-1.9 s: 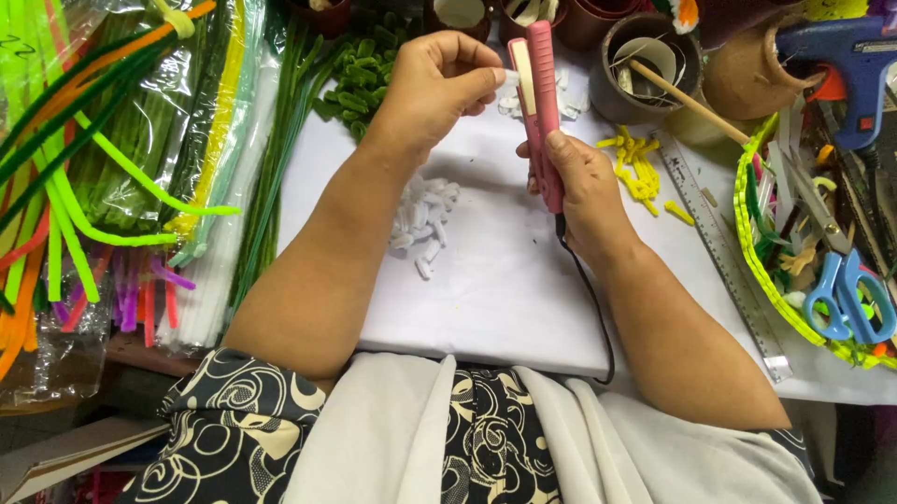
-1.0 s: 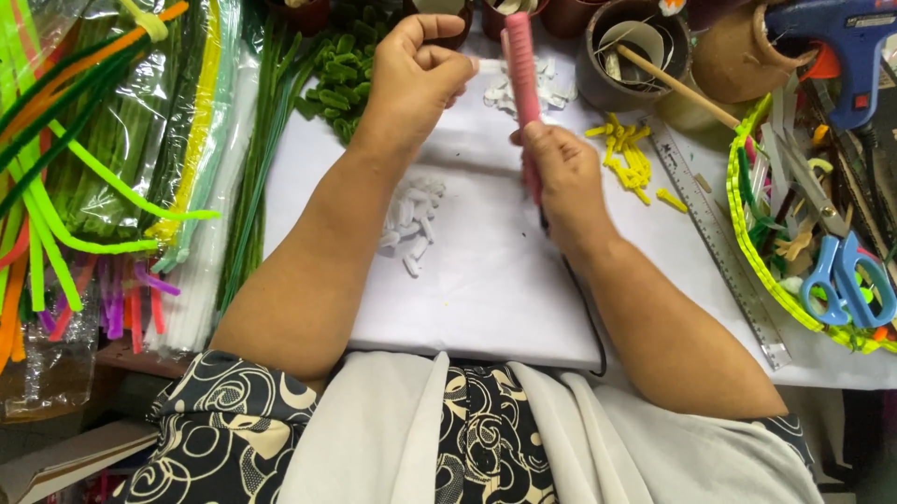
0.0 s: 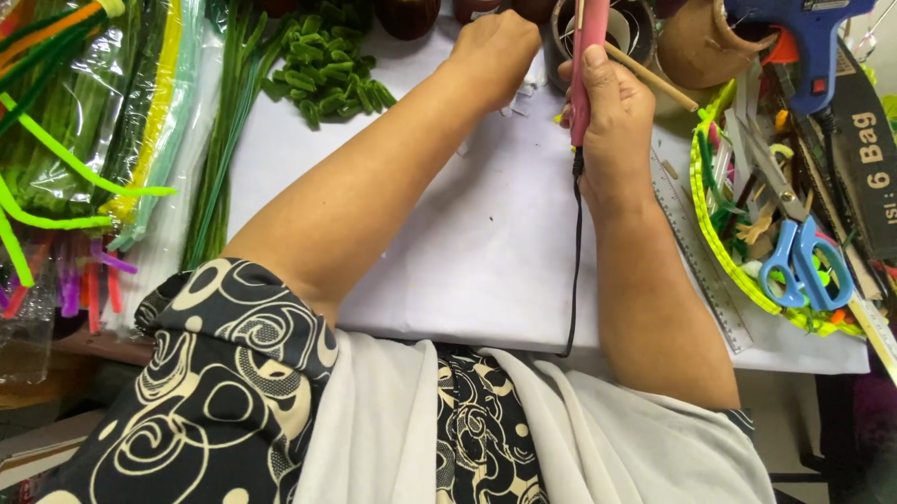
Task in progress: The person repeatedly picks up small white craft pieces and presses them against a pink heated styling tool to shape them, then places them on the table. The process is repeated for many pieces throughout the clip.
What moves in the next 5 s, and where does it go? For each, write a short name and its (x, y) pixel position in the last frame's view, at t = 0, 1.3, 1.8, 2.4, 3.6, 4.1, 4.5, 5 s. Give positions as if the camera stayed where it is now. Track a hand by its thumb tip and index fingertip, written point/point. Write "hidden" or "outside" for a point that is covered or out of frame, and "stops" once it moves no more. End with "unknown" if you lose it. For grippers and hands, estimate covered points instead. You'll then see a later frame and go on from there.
pink hair straightener: (586, 53) (492, 85) (500, 82) (523, 67) (489, 89) (516, 74) (529, 70) (526, 70)
small white pipe-cleaner piece: hidden (465, 39) (483, 71) (490, 80) (470, 55) (473, 57) (468, 64) hidden
left hand: (495, 75)/(516, 63) (445, 36)/(428, 15) (475, 67)/(450, 42) (468, 63)/(444, 44) (460, 51)/(436, 23) (456, 54)/(433, 28) (467, 68)/(474, 36) (454, 155)/(455, 151)
right hand: (593, 49)/(562, 74) (495, 102)/(474, 124) (504, 98)/(480, 108) (528, 86)/(499, 100) (489, 108)/(477, 127) (518, 92)/(493, 111) (533, 83)/(507, 103) (530, 82)/(505, 102)

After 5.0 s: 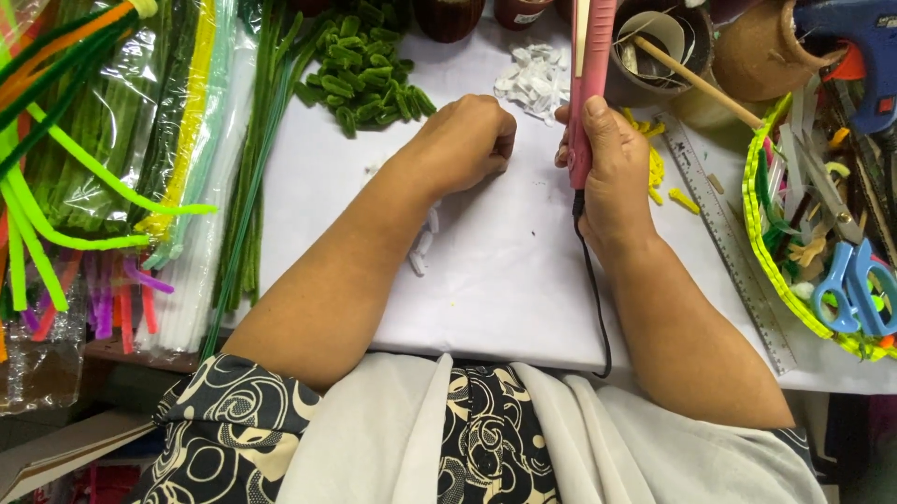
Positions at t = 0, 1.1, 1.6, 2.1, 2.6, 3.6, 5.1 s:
pink hair straightener: (589, 84) (544, 101) (546, 103) (553, 98) (557, 96) (558, 95) (548, 100)
small white pipe-cleaner piece: hidden (517, 50) (525, 59) (530, 55) (535, 54) (534, 54) (531, 72)
left hand: (495, 167)/(497, 164) (506, 53)/(503, 42) (521, 62)/(515, 56) (519, 52)/(520, 58) (524, 62)/(521, 64) (522, 61)/(521, 64) (520, 74)/(524, 75)
right hand: (595, 99)/(560, 116) (551, 123)/(522, 140) (549, 124)/(527, 140) (555, 120)/(536, 138) (558, 119)/(536, 136) (558, 118)/(536, 136) (550, 122)/(530, 141)

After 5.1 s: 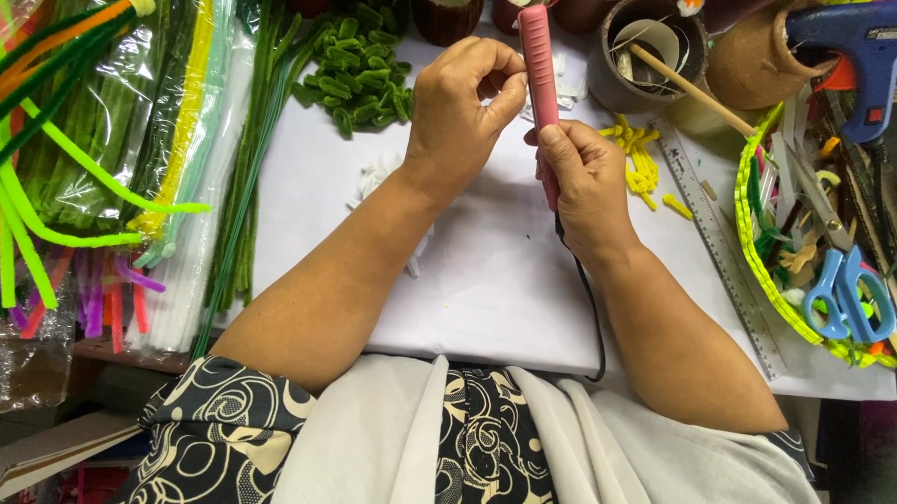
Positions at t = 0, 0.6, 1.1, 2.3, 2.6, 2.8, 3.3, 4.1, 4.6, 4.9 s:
pink hair straightener: (544, 105) (544, 105) (557, 97) (592, 87) (587, 92) (586, 94) (589, 99) (595, 134) (569, 126) (544, 103)
small white pipe-cleaner piece: hidden hidden hidden hidden hidden hidden hidden (496, 173) (500, 108) (504, 53)
pile of fuzzy white pipe-cleaner pieces: (394, 203) (394, 203) (394, 203) (394, 203) (394, 203) (394, 203) (453, 202) (452, 187) stops
left hand: (517, 78)/(520, 80) (515, 81)/(518, 80) (511, 71)/(516, 79) (493, 73)/(509, 58) (436, 209)/(418, 123) (448, 257)/(437, 122) (471, 231)/(465, 150) (491, 159)/(491, 159) unknown
right hand: (546, 126)/(526, 145) (546, 127)/(527, 145) (563, 120)/(536, 137) (601, 99)/(565, 119) (594, 102)/(562, 122) (592, 103)/(560, 122) (599, 101)/(564, 117) (610, 95)/(590, 122) (575, 110)/(565, 162) (551, 128)/(523, 144)

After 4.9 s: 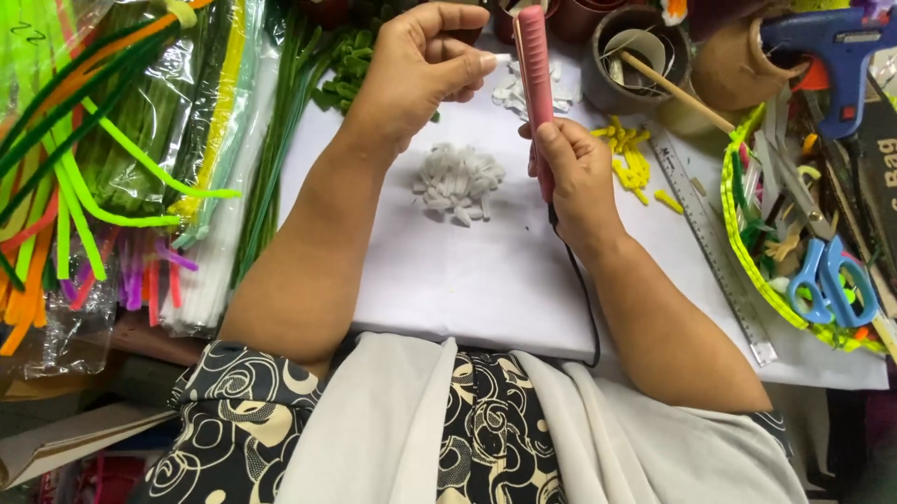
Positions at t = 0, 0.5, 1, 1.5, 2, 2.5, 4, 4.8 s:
small white pipe-cleaner piece: (502, 59) (502, 62) (510, 61) (511, 63) (509, 63) (508, 67) (506, 71) (513, 82)
left hand: (495, 61)/(484, 22) (495, 63)/(486, 17) (501, 57)/(495, 27) (503, 59)/(498, 76) (499, 63)/(495, 79) (502, 66)/(495, 82) (500, 71)/(497, 85) (482, 26)/(473, 31)
right hand: (543, 124)/(520, 140) (539, 126)/(515, 141) (541, 124)/(521, 142) (542, 124)/(524, 140) (539, 126)/(518, 143) (534, 128)/(516, 145) (532, 130)/(513, 147) (527, 135)/(548, 126)

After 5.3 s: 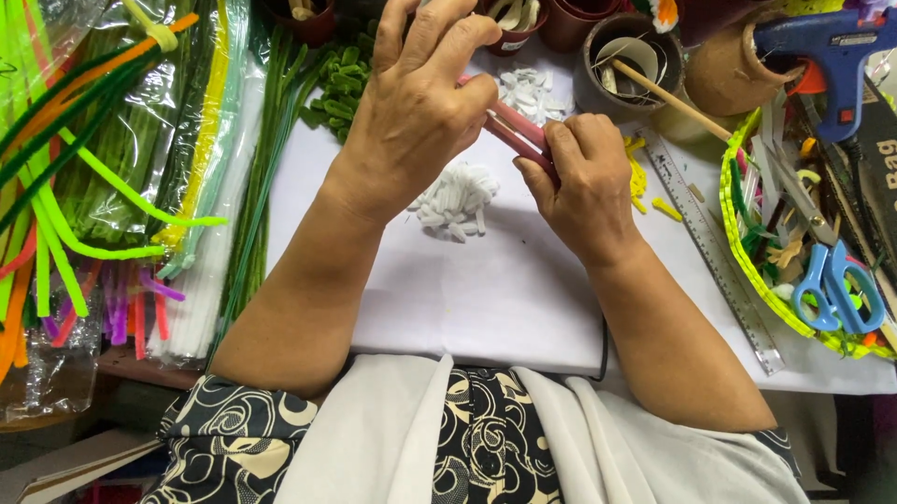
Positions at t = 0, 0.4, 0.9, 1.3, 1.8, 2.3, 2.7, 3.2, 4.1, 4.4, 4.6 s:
pink hair straightener: (507, 129) (508, 133) (501, 132) (527, 105) (535, 102) (558, 109) (578, 112) (576, 122) (576, 100) stops
small white pipe-cleaner piece: (491, 113) (483, 90) (474, 59) (466, 34) (494, 53) hidden hidden hidden hidden hidden hidden
left hand: (474, 71)/(465, 99) (472, 70)/(467, 106) (475, 64)/(461, 76) (449, 33)/(450, 31) (473, 54)/(471, 47) (459, 106)/(462, 109) (450, 157)/(456, 156) (460, 174)/(465, 164) (454, 169)/(455, 165) (450, 194)/(456, 181) (454, 178)/(453, 175)
right hand: (515, 155)/(549, 143) (510, 158)/(545, 151) (507, 161)/(546, 154) (530, 148)/(531, 140) (537, 140)/(538, 145) (560, 127)/(559, 135) (574, 122)/(579, 132) (573, 129)/(582, 139) (575, 118)/(576, 141) stops

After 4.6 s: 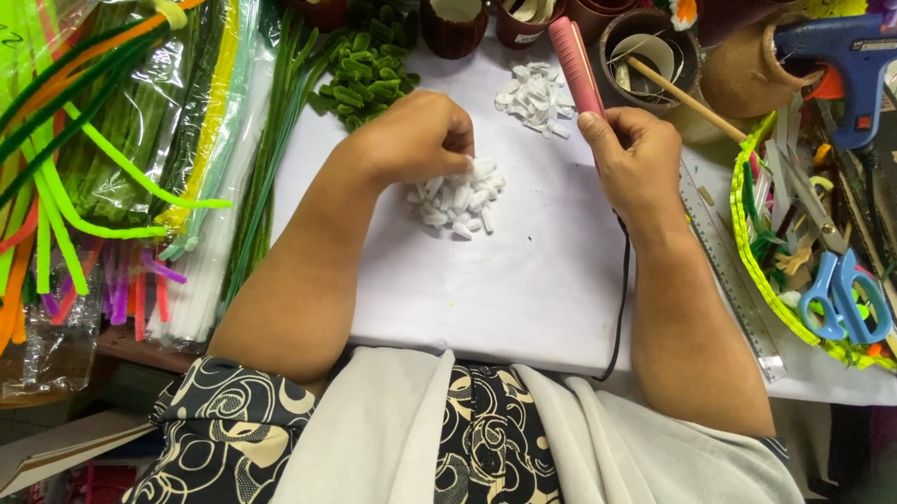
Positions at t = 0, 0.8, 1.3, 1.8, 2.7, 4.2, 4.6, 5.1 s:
pink hair straightener: (584, 95) (557, 100) (534, 117) (553, 106) (553, 106) (546, 111) stops
small white pipe-cleaner piece: (474, 165) (493, 61) (506, 86) (519, 74) stops
left hand: (462, 170)/(460, 166) (494, 73)/(490, 32) (507, 90)/(489, 27) (515, 79)/(512, 83) (515, 76)/(515, 86) (511, 79)/(509, 89) stops
right hand: (582, 115)/(585, 136) (560, 122)/(545, 142) (539, 140)/(526, 153) (554, 126)/(540, 143) (556, 126)/(540, 142) (549, 131)/(534, 147) stops

